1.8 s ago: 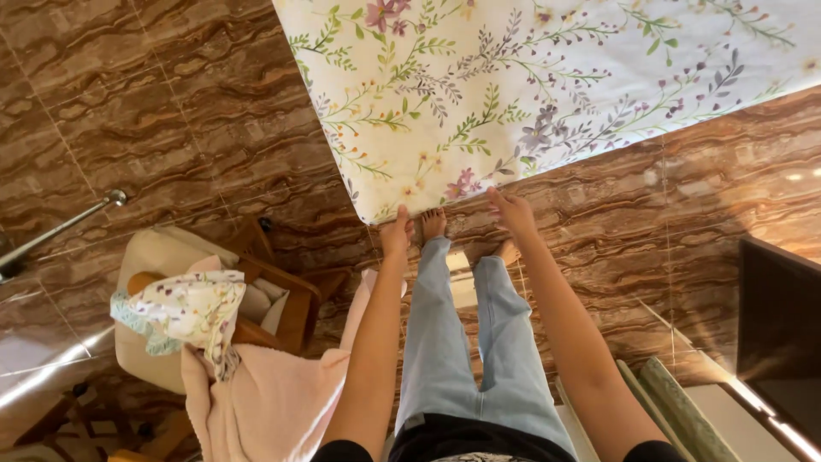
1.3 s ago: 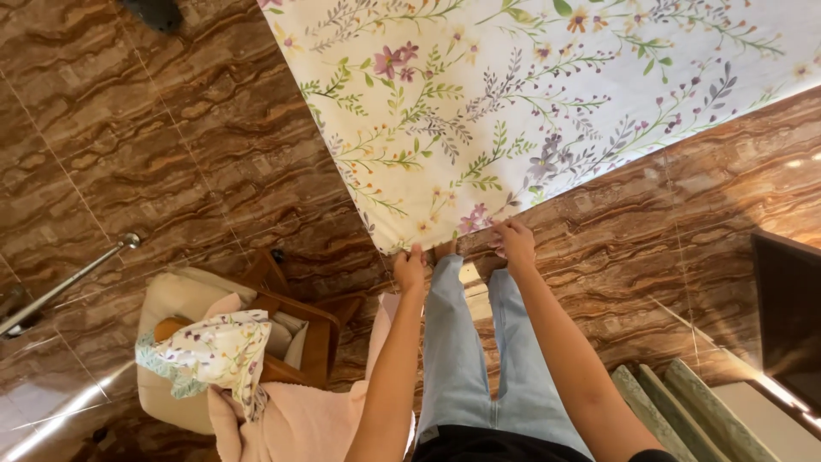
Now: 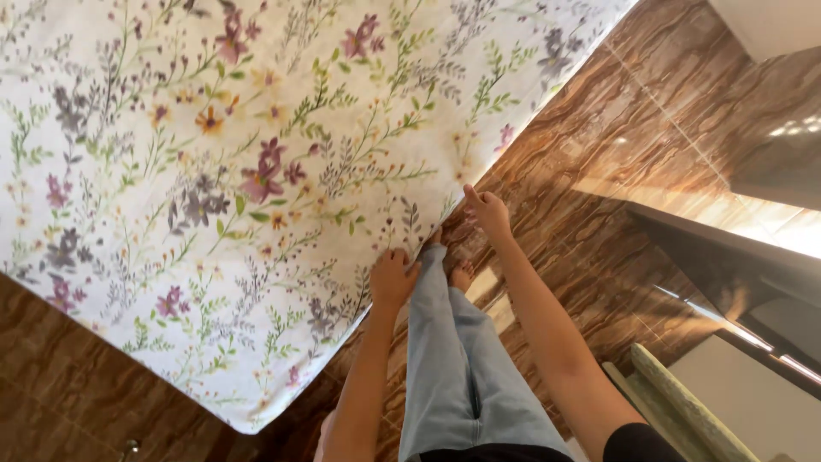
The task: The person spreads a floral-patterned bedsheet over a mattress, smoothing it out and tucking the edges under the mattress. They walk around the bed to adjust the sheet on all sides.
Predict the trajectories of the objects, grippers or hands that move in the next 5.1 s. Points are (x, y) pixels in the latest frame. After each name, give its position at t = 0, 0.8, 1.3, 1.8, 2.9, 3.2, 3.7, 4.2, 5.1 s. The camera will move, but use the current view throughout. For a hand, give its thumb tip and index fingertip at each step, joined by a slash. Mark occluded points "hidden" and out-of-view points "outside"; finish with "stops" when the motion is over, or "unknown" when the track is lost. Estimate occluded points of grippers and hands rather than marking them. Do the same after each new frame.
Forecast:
white floral flat bedsheet: (257, 173) (264, 120) (331, 72) (321, 61) outside outside outside outside outside
left hand: (421, 264)/(406, 263) (479, 186)/(473, 156) (537, 161)/(520, 124) (537, 141)/(531, 126) (612, 41)/(604, 34) (608, 39)/(603, 34) (611, 60)/(609, 64) (615, 47)/(612, 51) outside
right hand: (464, 186)/(469, 207) (503, 195)/(507, 200) (527, 135)/(527, 106) (549, 90)/(552, 102) outside outside outside outside outside

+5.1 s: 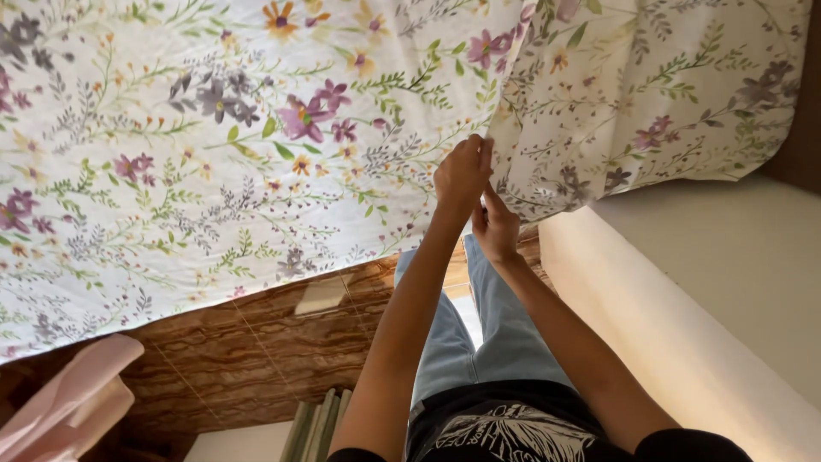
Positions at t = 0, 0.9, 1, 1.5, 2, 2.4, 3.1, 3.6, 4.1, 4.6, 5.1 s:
white floral flat bedsheet: (321, 135) (225, 208) (218, 215) (196, 231) (266, 200) (297, 187) (288, 200) (282, 212) (288, 214) (298, 206) (304, 199)
left hand: (494, 144)/(484, 153) (307, 224)/(317, 232) (291, 237)/(302, 243) (274, 232)/(278, 232) (283, 250)/(288, 249) (280, 258)/(288, 258) (291, 263)/(283, 256) (302, 265)/(282, 261) (294, 268)/(277, 260) (289, 265)/(280, 267) (288, 265)/(288, 269)
right hand: (481, 203)/(481, 180) (343, 263)/(317, 249) (327, 273)/(304, 259) (296, 304)/(282, 267) (515, 196)/(526, 189) (522, 197)/(526, 194) (526, 204)/(541, 198) (527, 204)/(540, 199) (525, 205)/(540, 202) (521, 207)/(536, 204) (508, 214)/(528, 207)

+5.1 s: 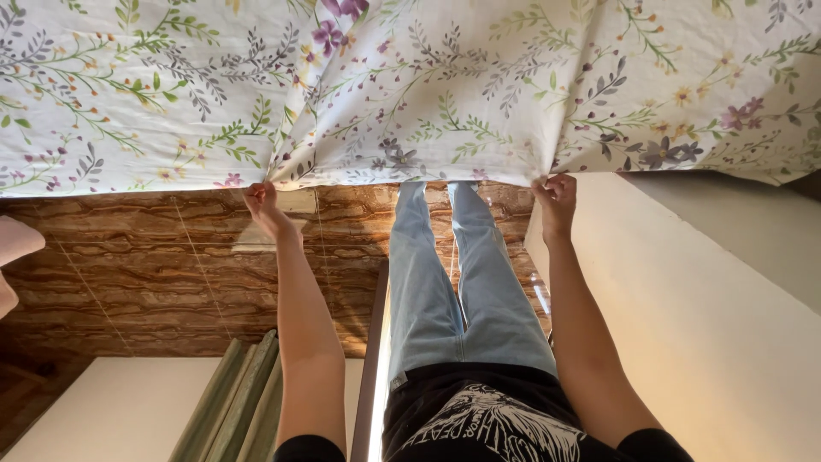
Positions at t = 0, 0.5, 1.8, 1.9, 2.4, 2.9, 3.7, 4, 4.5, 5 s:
white floral flat bedsheet: (327, 87) (314, 49) outside stops
left hand: (267, 178)/(264, 183) (292, 197)/(285, 198) (178, 418)/(121, 416) (154, 435)/(90, 436) outside outside outside outside outside outside
right hand: (530, 178)/(552, 176) (550, 190)/(555, 187) (236, 317)/(204, 253) (164, 369)/(121, 309) (40, 406)/outside outside outside outside outside outside

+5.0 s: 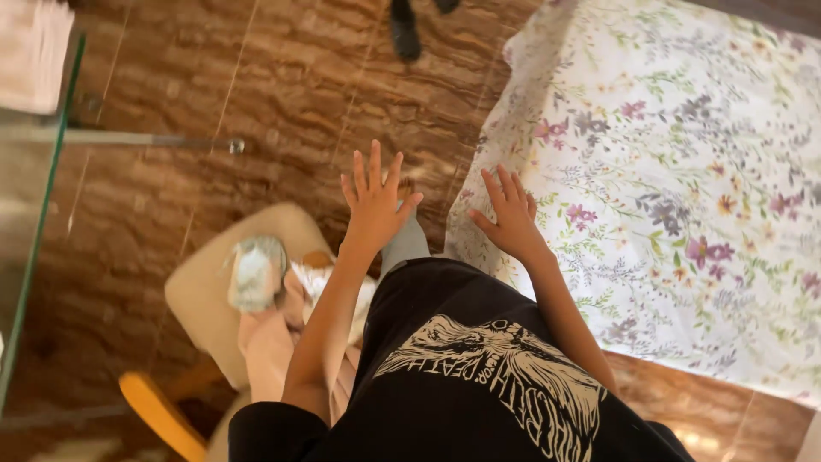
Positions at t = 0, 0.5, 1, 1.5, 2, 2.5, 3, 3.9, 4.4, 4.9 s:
left hand: (421, 194)/(399, 155) (423, 36)/outside outside outside outside outside outside outside outside outside
right hand: (469, 212)/(484, 171) (473, 80)/(503, 45) outside outside outside outside outside outside outside outside

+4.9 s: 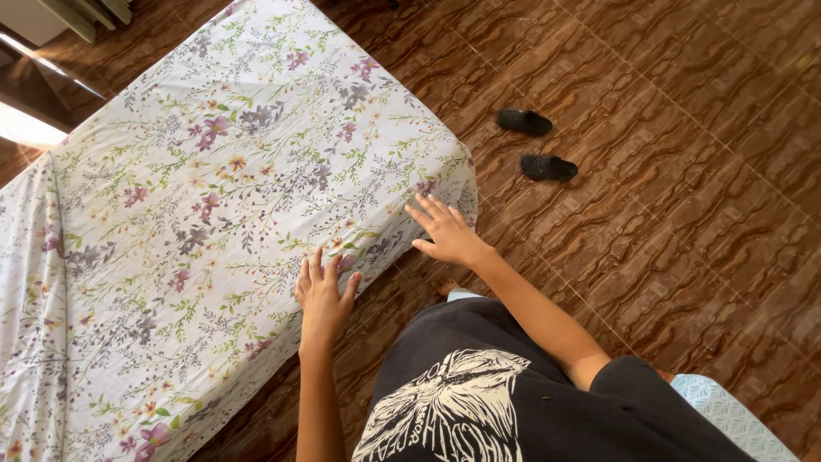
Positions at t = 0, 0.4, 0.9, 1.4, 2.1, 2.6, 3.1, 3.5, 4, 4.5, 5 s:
white floral flat bedsheet: (212, 212) (212, 212) (212, 212) (212, 212) (212, 212) (212, 212) (116, 334) (97, 329) (98, 295) (140, 278) (145, 276)
left hand: (361, 275)/(341, 258) (348, 296)/(328, 282) (316, 348)/(291, 339) (235, 434)/(210, 437) outside outside outside outside outside outside/(149, 456) (156, 437)/(162, 427)
right hand: (414, 245)/(407, 208) (399, 259)/(390, 225) (359, 294)/(338, 264) (273, 346)/(242, 330) (125, 404)/(96, 394) outside/(41, 457) outside outside outside (137, 453)/(148, 451) (151, 454)/(163, 444)

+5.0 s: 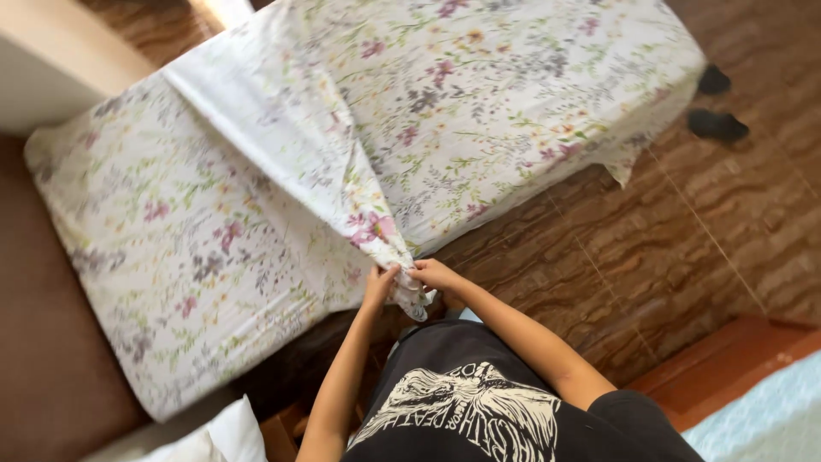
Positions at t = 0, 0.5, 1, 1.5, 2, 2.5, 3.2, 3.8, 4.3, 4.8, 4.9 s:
white floral flat bedsheet: (430, 109) (412, 113) (413, 116) (411, 120) (433, 127) (417, 177) (415, 190) (413, 183) (416, 178) (411, 186) (411, 188)
left hand: (399, 264)/(387, 264) (388, 259)/(373, 245) (431, 264)/(426, 244) (452, 289)/(448, 259) (425, 283)/(425, 273) (345, 303)/(342, 302) (321, 310)/(318, 314) (347, 300)/(324, 312) (312, 340)/(311, 343) (309, 334)/(310, 337) (305, 342)/(308, 343)
right hand: (405, 274)/(404, 272) (414, 269)/(413, 268) (422, 230)/(420, 240) (422, 254)/(417, 244) (453, 259)/(442, 242) (480, 264)/(468, 251) (452, 224)/(454, 223) (452, 217)/(462, 217) (475, 213)/(479, 215) (468, 222)/(471, 226) (471, 225)/(475, 229)

